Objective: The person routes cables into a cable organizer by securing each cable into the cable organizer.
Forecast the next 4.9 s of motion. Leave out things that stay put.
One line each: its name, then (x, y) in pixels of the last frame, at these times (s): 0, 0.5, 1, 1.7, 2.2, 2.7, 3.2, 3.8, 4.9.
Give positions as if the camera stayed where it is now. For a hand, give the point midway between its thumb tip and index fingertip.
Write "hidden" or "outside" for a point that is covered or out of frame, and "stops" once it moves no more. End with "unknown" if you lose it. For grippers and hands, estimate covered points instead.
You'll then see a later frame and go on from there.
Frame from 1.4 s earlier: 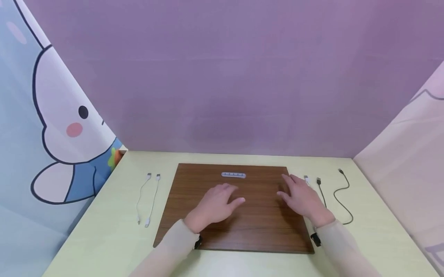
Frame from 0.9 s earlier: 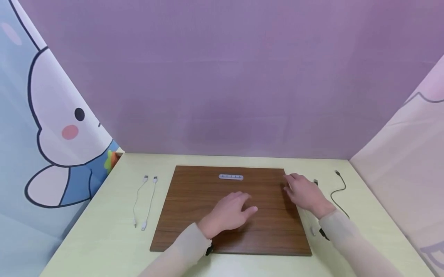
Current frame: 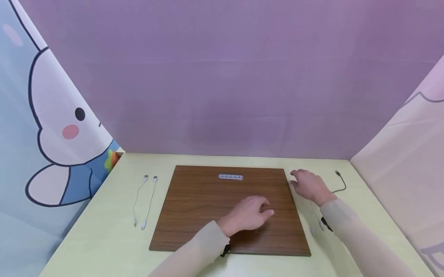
short white USB cable: (304, 208) (303, 206) (301, 206) (299, 208) (297, 206) (295, 201) (290, 198) (282, 196) (262, 192)
left hand: (271, 209) (281, 208) (289, 209) (294, 212) (298, 212) (300, 209) (295, 213) (282, 218) (259, 213)
right hand: (291, 179) (291, 179) (291, 182) (291, 183) (291, 182) (291, 179) (290, 179) (285, 179) (261, 173)

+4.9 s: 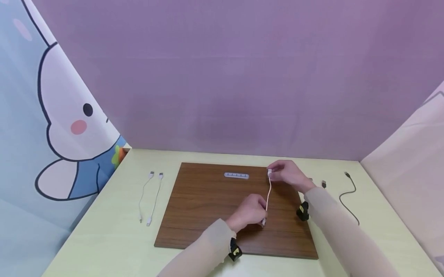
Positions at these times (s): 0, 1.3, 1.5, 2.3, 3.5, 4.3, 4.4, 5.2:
short white USB cable: (268, 198) (245, 191) (243, 191) (239, 187) (234, 189) stops
left hand: (265, 214) (242, 205) (240, 204) (237, 201) (232, 205) stops
right hand: (267, 173) (245, 166) (243, 166) (239, 165) (235, 167) stops

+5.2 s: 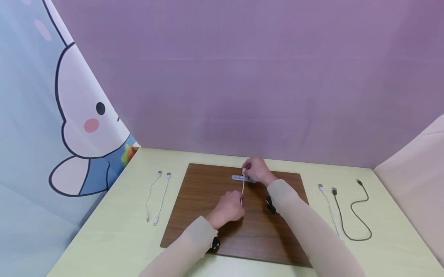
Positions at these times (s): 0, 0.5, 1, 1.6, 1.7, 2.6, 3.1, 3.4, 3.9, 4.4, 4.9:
short white USB cable: (331, 210) (331, 210) (331, 210) (331, 210) (331, 210) (331, 210) (331, 210) (329, 210) (328, 210) (325, 212) (321, 210)
right hand: (242, 171) (243, 172) (243, 172) (255, 171) (260, 171) (300, 173) (318, 182) (322, 187) (317, 189) (310, 185) (306, 181)

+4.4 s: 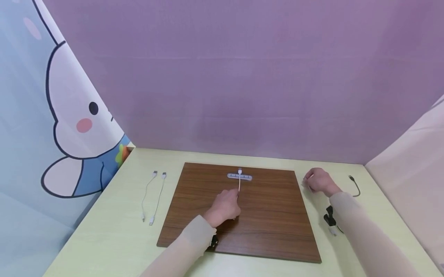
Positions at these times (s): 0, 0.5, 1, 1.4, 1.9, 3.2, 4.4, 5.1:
short white USB cable: (318, 207) (313, 205) (303, 201) (297, 197) (282, 194) (255, 188) (247, 187) (245, 190)
left hand: (236, 203) (236, 203) (238, 206) (249, 197) (264, 198) (257, 198) (247, 202) (244, 205)
right hand: (304, 182) (300, 178) (289, 172) (282, 169) (268, 168) (253, 158) (247, 159) (243, 166)

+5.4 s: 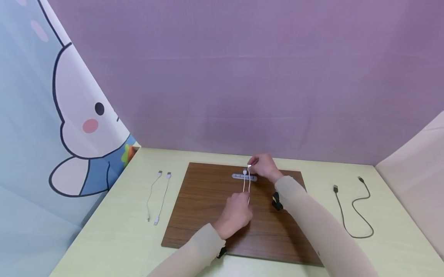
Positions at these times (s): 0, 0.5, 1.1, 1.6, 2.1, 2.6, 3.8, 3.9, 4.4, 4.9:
black USB cable: (369, 225) (369, 225) (369, 225) (369, 225) (369, 225) (369, 225) (369, 225) (356, 237) (360, 239) (355, 237)
left hand: (247, 207) (245, 212) stops
right hand: (247, 168) (247, 169) (248, 170) (254, 172) (267, 179) (290, 180) (335, 187) (337, 187) (335, 187) (319, 186)

